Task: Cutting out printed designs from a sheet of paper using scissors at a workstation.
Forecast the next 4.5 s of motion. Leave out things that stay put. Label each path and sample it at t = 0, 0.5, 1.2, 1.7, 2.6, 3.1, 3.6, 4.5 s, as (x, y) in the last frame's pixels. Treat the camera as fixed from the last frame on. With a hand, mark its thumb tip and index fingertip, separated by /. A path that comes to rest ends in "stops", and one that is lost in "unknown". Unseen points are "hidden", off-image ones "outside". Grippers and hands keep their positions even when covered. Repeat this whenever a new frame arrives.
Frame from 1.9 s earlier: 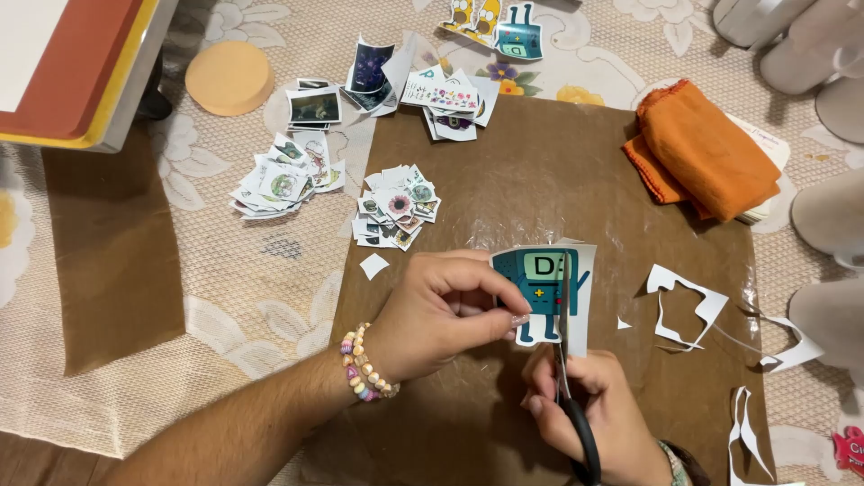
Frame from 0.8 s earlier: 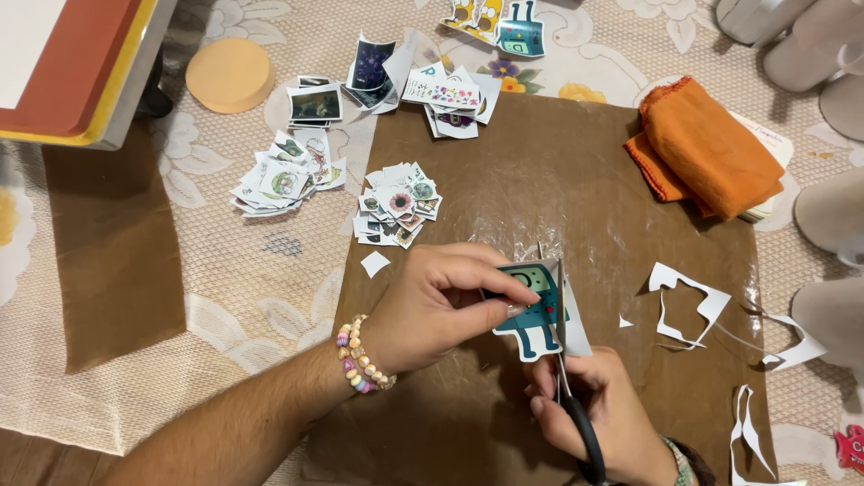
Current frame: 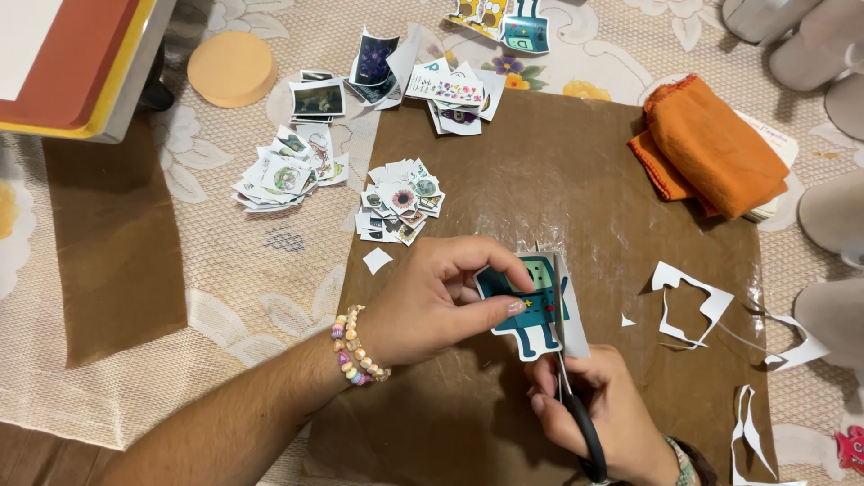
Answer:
teal BMO robot paper cutout: (529, 302) (543, 304) (559, 314) (564, 323) (555, 297) (539, 283) (530, 281) (535, 295)
black-handled scissors: (563, 364) (581, 350) (596, 343) (599, 345) (593, 352) (581, 353) stops
left hand: (522, 308)/(527, 293) (539, 326)/(542, 303) (541, 334)/(555, 319) (547, 351)/(557, 328) (521, 299)/(532, 295) (513, 276)/(522, 253) (518, 287)/(521, 229) (524, 305)/(538, 251)
right hand: (530, 395)/(555, 407) (544, 383)/(565, 393) (554, 371)/(554, 386) (555, 375)/(550, 378) (552, 376)/(556, 386) (541, 381)/(564, 399) (537, 386)/(561, 402) (539, 384)/(554, 393)

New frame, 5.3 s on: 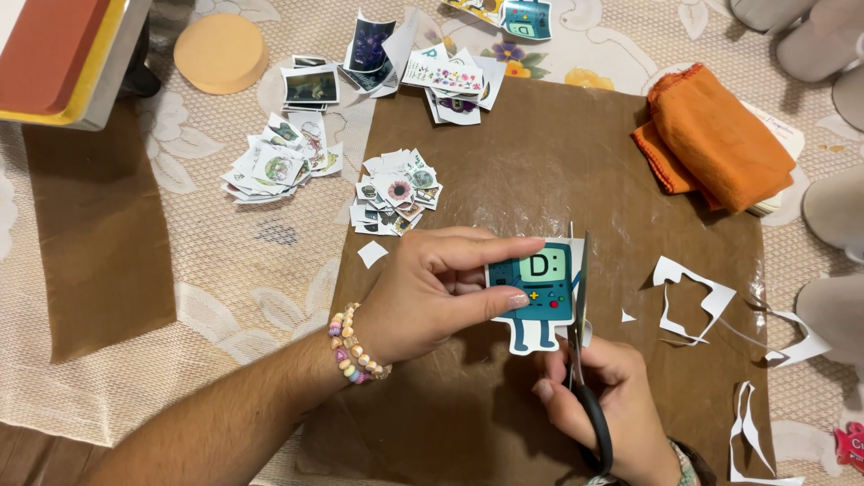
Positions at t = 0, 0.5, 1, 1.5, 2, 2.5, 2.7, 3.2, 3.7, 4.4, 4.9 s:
teal BMO robot paper cutout: (535, 292) (542, 303) (545, 309) (550, 314) (551, 315) (551, 312) (552, 311) (550, 309) (550, 308) (554, 300) (545, 283)
black-handled scissors: (575, 354) (580, 355) (584, 355) (590, 350) (590, 350) (588, 343) (588, 343) (586, 343) (590, 339) (627, 316) (581, 346)
left hand: (524, 302)/(539, 246) (529, 311)/(547, 259) (534, 318)/(547, 267) (539, 326)/(549, 277) (541, 327)/(550, 277) (540, 330)/(548, 275) (541, 330)/(548, 275) (538, 324)/(546, 272) (537, 322)/(547, 274) (542, 323)/(555, 287) (533, 315)/(543, 272)
right hand: (539, 380)/(563, 394) (542, 379)/(558, 390) (546, 380)/(554, 387) (550, 379)/(550, 381) (547, 377)/(545, 377) (547, 374)/(547, 377) (548, 377)/(546, 377) (545, 373)/(543, 372) (549, 370)/(545, 359) (575, 323)/(573, 340) (531, 371)/(561, 378)

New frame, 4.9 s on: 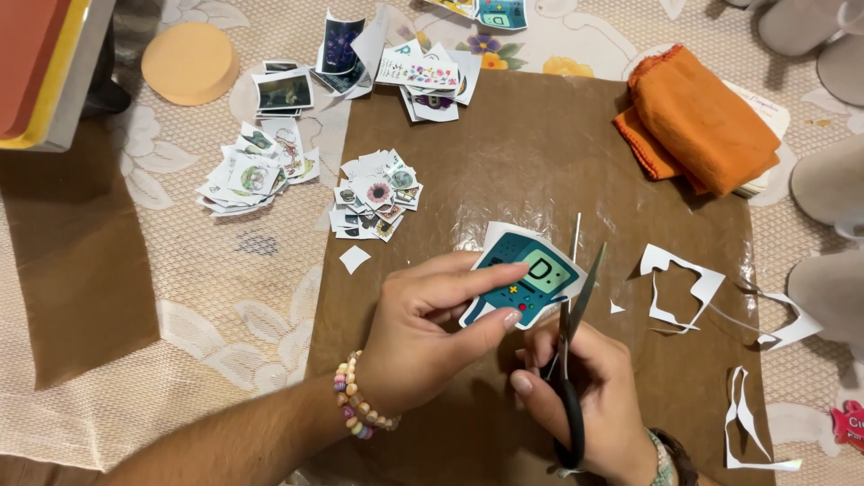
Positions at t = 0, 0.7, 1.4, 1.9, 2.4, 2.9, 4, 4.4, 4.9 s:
teal BMO robot paper cutout: (524, 282) (529, 290) (527, 274) (522, 282) (523, 296) (522, 300) (525, 304) (541, 320) (543, 317)
black-handled scissors: (564, 343) (571, 342) (559, 355) (547, 362) (540, 370) (539, 371) (574, 349) (584, 343) (586, 337)
left hand: (513, 315)/(521, 271) (516, 319)/(527, 289) (498, 291)/(494, 233) (489, 275)/(504, 229) (496, 289)/(514, 246) (498, 292)/(519, 252) (507, 305)/(526, 251) (521, 326)/(536, 276) (524, 325)/(538, 261)
right hand: (515, 372)/(546, 377) (522, 369)/(556, 380) (522, 381)/(546, 389) (513, 393)/(539, 403) (509, 400)/(531, 401) (509, 404)/(532, 406) (531, 382)/(553, 391) (541, 371)/(532, 359) (540, 362)/(533, 344)

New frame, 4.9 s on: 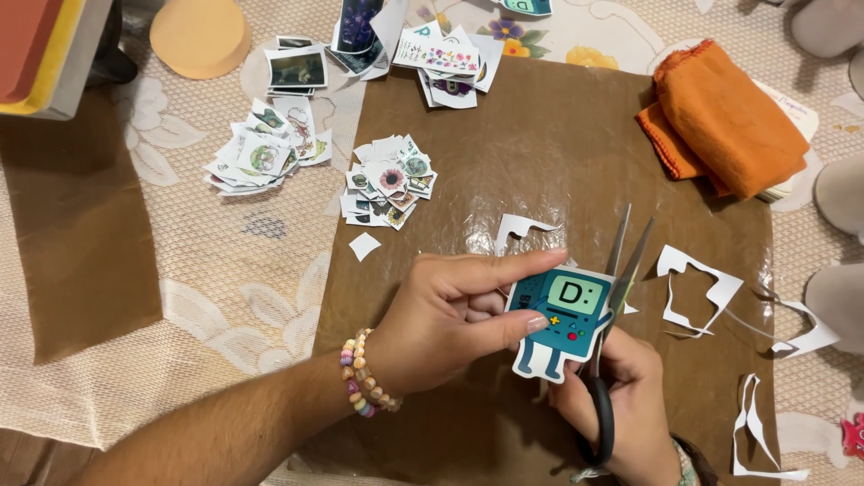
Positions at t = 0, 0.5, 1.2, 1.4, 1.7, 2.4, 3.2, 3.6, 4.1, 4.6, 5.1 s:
teal BMO robot paper cutout: (560, 317) (560, 321) (560, 336) (557, 334) (550, 325) (521, 284) (524, 263) (519, 275) (522, 280) (521, 278) (528, 296)
black-handled scissors: (599, 339) (600, 338) (604, 340) (604, 340) (602, 339) (582, 349) (576, 344) (571, 348) (573, 349) stops
left hand: (539, 324)/(558, 258) (539, 327)/(559, 265) (543, 338)/(566, 280) (542, 336)/(568, 277) (533, 324)/(550, 219) (507, 265)/(504, 191) (539, 319)/(530, 227) (531, 305)/(473, 319) (533, 310)/(470, 323) (532, 308)/(472, 319) (538, 326)/(490, 334)
right hand: (551, 362)/(544, 343) (548, 363)/(543, 339) (560, 368)/(547, 334) (560, 368)/(544, 336) (555, 368)/(566, 373) (541, 380)/(568, 393) (539, 376)/(563, 391) (529, 377)/(559, 391) (530, 375)/(560, 391) (532, 379)/(559, 394) (537, 375)/(570, 392)

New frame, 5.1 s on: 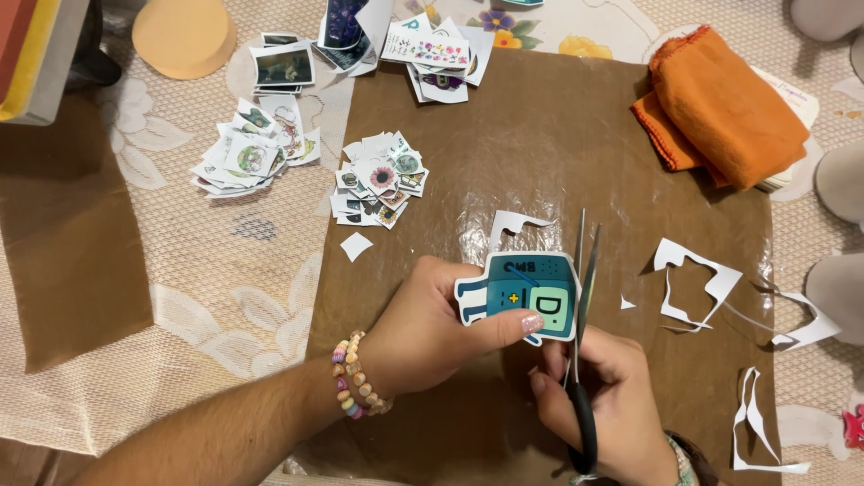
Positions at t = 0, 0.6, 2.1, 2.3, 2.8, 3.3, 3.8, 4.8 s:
teal BMO robot paper cutout: (522, 294) (521, 305) (507, 291) (515, 292) outside outside stops
black-handled scissors: (575, 346) (576, 345) (622, 318) (632, 312) (594, 295) (577, 298) (426, 353) (395, 297)
frame-shaped white paper scrap: (697, 283) (697, 283) (697, 283) (697, 283) (697, 283) (697, 283) (697, 283) (785, 317)
left hand: (533, 324)/(485, 334) (538, 330)/(494, 342) (530, 306)/(521, 301) (534, 311)/(531, 306) outside (598, 88)/(581, 76) (408, 278)/(426, 309) (387, 236)/(404, 269)
right hand: (534, 373)/(567, 391) (538, 375)/(559, 386) (552, 338)/(577, 335) (560, 325)/(586, 330) (535, 327)/(578, 285) (540, 343)/(560, 317) (482, 403)/(477, 343) (682, 344)/(704, 294)

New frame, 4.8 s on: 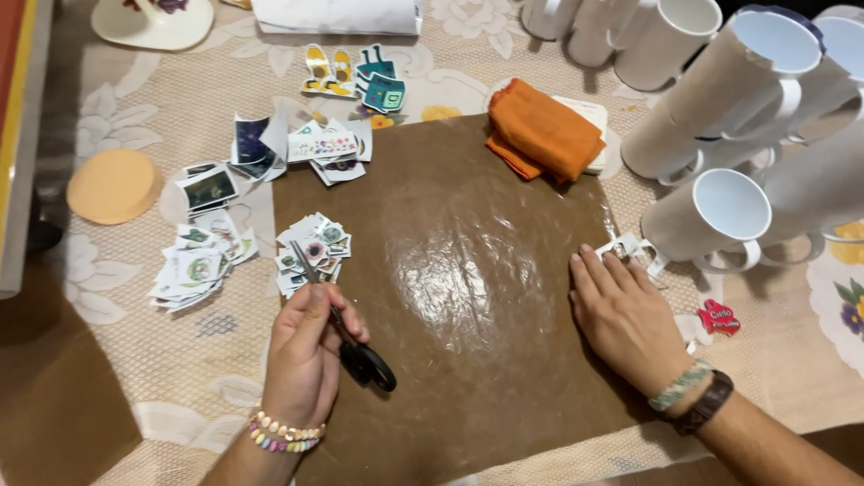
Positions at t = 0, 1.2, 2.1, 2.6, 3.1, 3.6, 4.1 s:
black-handled scissors: (342, 331) (347, 324) (370, 353) (372, 344) (369, 312) (381, 318) (395, 324)
rolled white paper sheet: (337, 14) (337, 14) (337, 14) (337, 14) (337, 14) (330, 7) (395, 27)
frame-shaped white paper scrap: (626, 254) hidden (670, 310) (674, 294) stops
left hand: (322, 287)/(342, 308) (336, 284)/(355, 300) (360, 300)/(371, 317) (378, 298)/(390, 319) (378, 304)/(390, 284) unknown
right hand: (572, 297)/(574, 256) (598, 312)/(584, 285) (692, 340)/(659, 303) (489, 381)/(477, 284) (393, 23)/outside (385, 28)/(395, 22) (484, 94)/(489, 126)

